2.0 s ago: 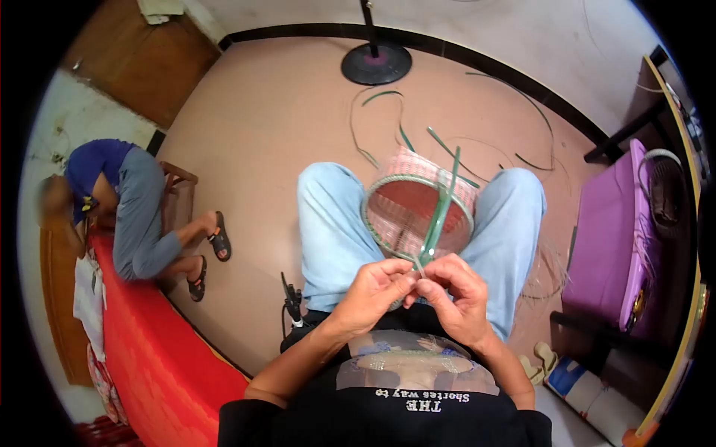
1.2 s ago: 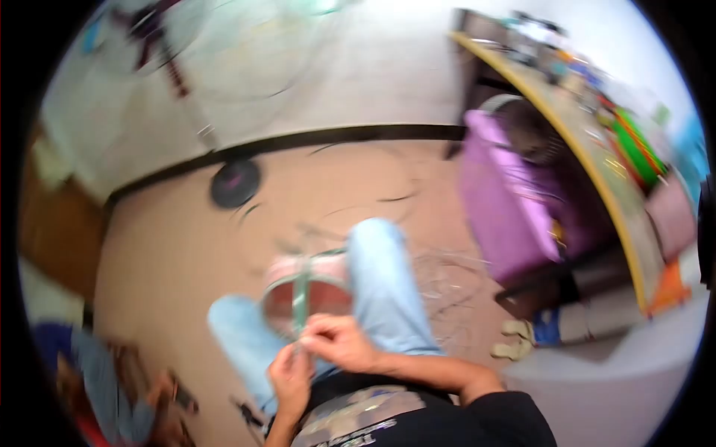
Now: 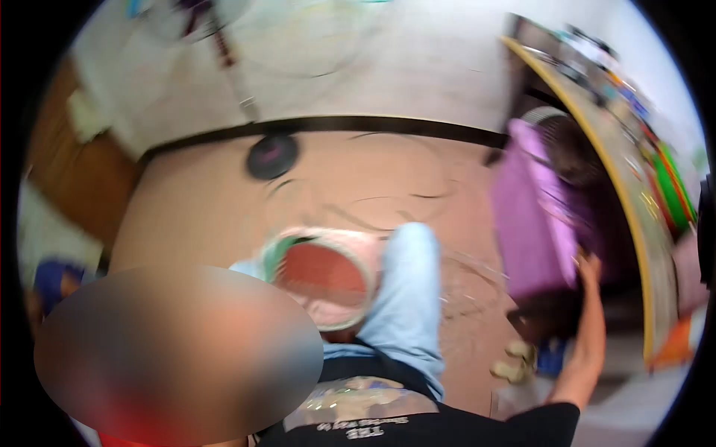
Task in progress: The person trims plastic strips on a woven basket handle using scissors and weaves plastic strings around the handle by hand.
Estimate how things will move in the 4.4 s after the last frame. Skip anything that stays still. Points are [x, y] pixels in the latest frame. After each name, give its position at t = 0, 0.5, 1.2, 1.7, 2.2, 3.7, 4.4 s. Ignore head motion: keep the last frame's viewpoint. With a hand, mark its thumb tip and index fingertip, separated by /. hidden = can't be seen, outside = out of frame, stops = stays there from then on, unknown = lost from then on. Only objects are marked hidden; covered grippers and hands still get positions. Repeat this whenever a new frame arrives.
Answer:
pink woven basket with green and white handle: [321, 276] [297, 285] [296, 286] [295, 282] [292, 286] [312, 280] [334, 275]
gold-handled scissors: hidden [582, 256] [341, 304] [318, 284] [307, 270] [496, 258] [579, 256]
left hand: [263, 297]/[268, 313] [268, 316]/[265, 298] [254, 294]/[250, 289] [256, 287]/[253, 280] [256, 278]/[251, 274] [258, 291]/[276, 301] [264, 299]/[271, 313]
right hand: [578, 250]/[582, 255] [586, 254]/[585, 257] [358, 329]/[371, 293] [342, 303]/[348, 269] [341, 274]/[336, 250] [500, 252]/[504, 260] [584, 253]/[592, 259]

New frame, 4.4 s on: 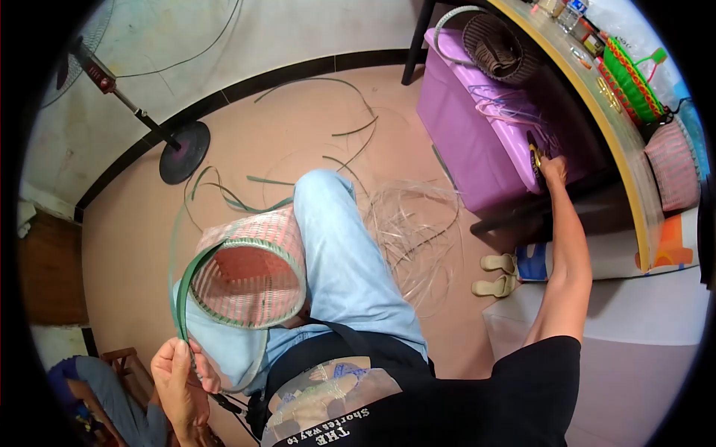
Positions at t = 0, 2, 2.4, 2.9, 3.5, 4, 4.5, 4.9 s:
bundle of translucent white plastic strips: [414, 235] [388, 221] [402, 236] [395, 235] [390, 234] [385, 241] [394, 239] [396, 241]
single long white plastic strip: hidden hidden hidden [370, 255] [367, 259] [354, 260] [338, 258] [324, 246]
left hand: [178, 339]/[193, 349] outside [343, 291]/[350, 280] [370, 284]/[376, 271] [369, 282]/[378, 273] [334, 245]/[339, 247] [310, 228]/[316, 229] [283, 206]/[287, 206]
right hand: [541, 154]/[552, 159] [413, 172]/[402, 174] [408, 200]/[397, 197] [373, 217]/[366, 209] [370, 218]/[364, 212] [389, 203]/[369, 224] [382, 247]/[372, 251] [386, 284]/[378, 284]

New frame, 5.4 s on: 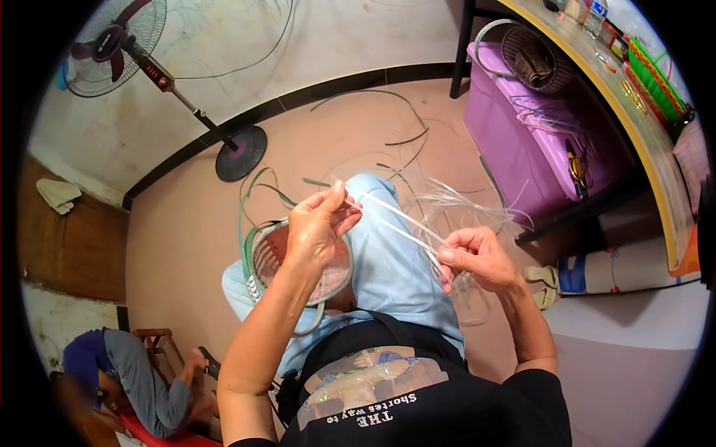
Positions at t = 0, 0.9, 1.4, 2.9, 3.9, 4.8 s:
bundle of translucent white plastic strips: [453, 229] [434, 205] [423, 179] [436, 207] stops
single long white plastic strip: [386, 218] [188, 151] [204, 160] [289, 253] [284, 271] [268, 292]
left hand: [340, 183]/[344, 195] [121, 163]/[122, 180] [114, 182]/[113, 207] [224, 247]/[252, 253] [299, 295]/[306, 296] [256, 302]/[277, 293]
right hand: [446, 253]/[442, 261] [465, 234]/[472, 233] [405, 144]/[405, 148] [433, 298]/[440, 311] [290, 264]/[288, 268] [274, 288]/[287, 296]

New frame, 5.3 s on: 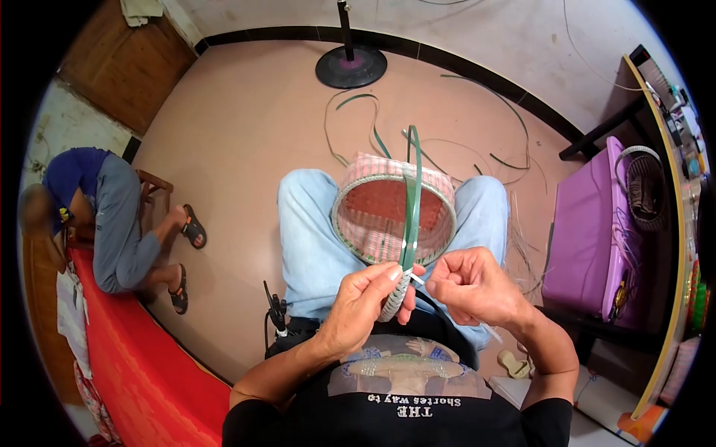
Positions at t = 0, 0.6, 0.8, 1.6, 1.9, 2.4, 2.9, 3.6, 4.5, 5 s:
single long white plastic strip: [421, 280] [418, 279] [415, 277] [412, 280] [411, 277] [411, 286] [454, 297] [410, 228] [373, 224] [486, 253]
left hand: [396, 269]/[421, 273] [392, 267]/[419, 273] [397, 271]/[417, 287] [403, 290]/[422, 284] [399, 279]/[418, 282] [406, 280]/[420, 285] [415, 292]/[419, 277] [411, 280]/[413, 287] [384, 271]/[405, 288] [384, 272]/[402, 263]
right hand: [432, 284]/[449, 296] [424, 278]/[433, 293] [418, 276]/[424, 290] [420, 280]/[422, 292] [417, 280]/[421, 295] [415, 282]/[424, 303] [419, 274]/[428, 275] [412, 210]/[389, 225] [393, 263]/[383, 243] [544, 274]/[544, 269]

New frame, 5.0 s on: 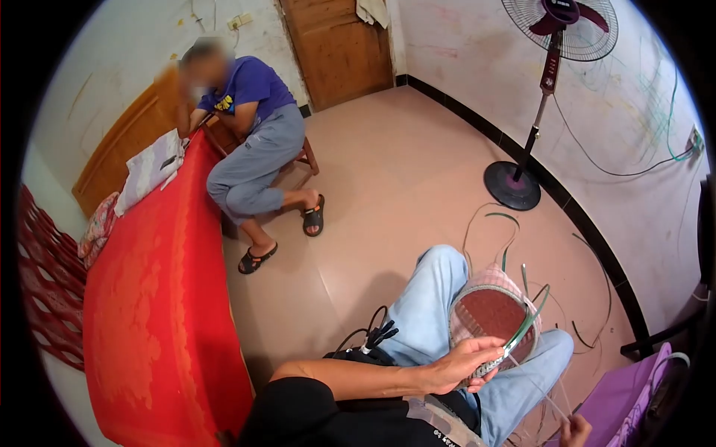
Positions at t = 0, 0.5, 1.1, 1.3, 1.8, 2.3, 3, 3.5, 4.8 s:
pink woven basket with green and white handle: [493, 316] [484, 316] [522, 321] [527, 324] [531, 321] [530, 329] [527, 326] [526, 323] [498, 313]
single long white plastic strip: [537, 387] [558, 400] [501, 380] [513, 377] [478, 381] [533, 367] [559, 377] [538, 358] [512, 333]
left hand: [502, 350]/[510, 352] [498, 348]/[507, 351] [499, 347]/[501, 359] [499, 349]/[499, 361] [504, 345]/[511, 352] [507, 347]/[509, 359] [505, 351]/[509, 362] [507, 353]/[512, 339] [508, 361]/[514, 356]
right hand: [566, 419]/[567, 417] [622, 446]/[624, 445] [564, 442]/[580, 422] [547, 346]/[553, 333] outside [528, 393]/[516, 387] [545, 365]/[550, 362] [530, 359]/[538, 352] [514, 351]/[514, 341]

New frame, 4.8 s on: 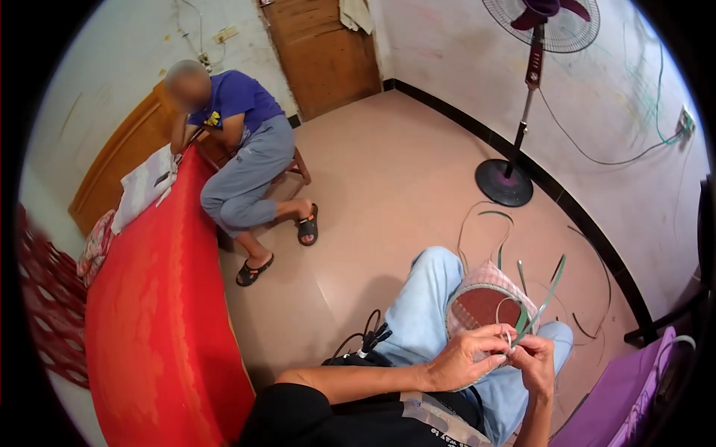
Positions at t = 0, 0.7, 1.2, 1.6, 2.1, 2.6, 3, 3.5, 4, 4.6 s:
pink woven basket with green and white handle: [490, 311] [486, 317] [513, 316] [517, 319] [519, 319] [517, 321] [518, 320] [519, 321] [514, 320] [515, 314]
single long white plastic strip: [506, 330] [501, 325] [489, 331] [375, 295] [308, 310] [419, 348] [479, 339] [326, 258] [486, 349] [486, 346]
left hand: [503, 358]/[508, 353] [496, 352]/[496, 347] [482, 357]/[471, 351] [322, 233]/[311, 236] [179, 226]/[171, 223] [363, 309]/[378, 293] [478, 348]/[466, 352] [202, 244]/[196, 240] [490, 349]/[491, 345] [479, 342]/[468, 348]
right hand: [509, 348]/[508, 338] [504, 349]/[502, 342] [502, 347]/[502, 349] [502, 346]/[502, 350] [498, 344]/[501, 347] [501, 347]/[500, 345] [500, 347]/[499, 349] [500, 346]/[514, 344] [502, 348]/[509, 342] [503, 360]/[508, 348]

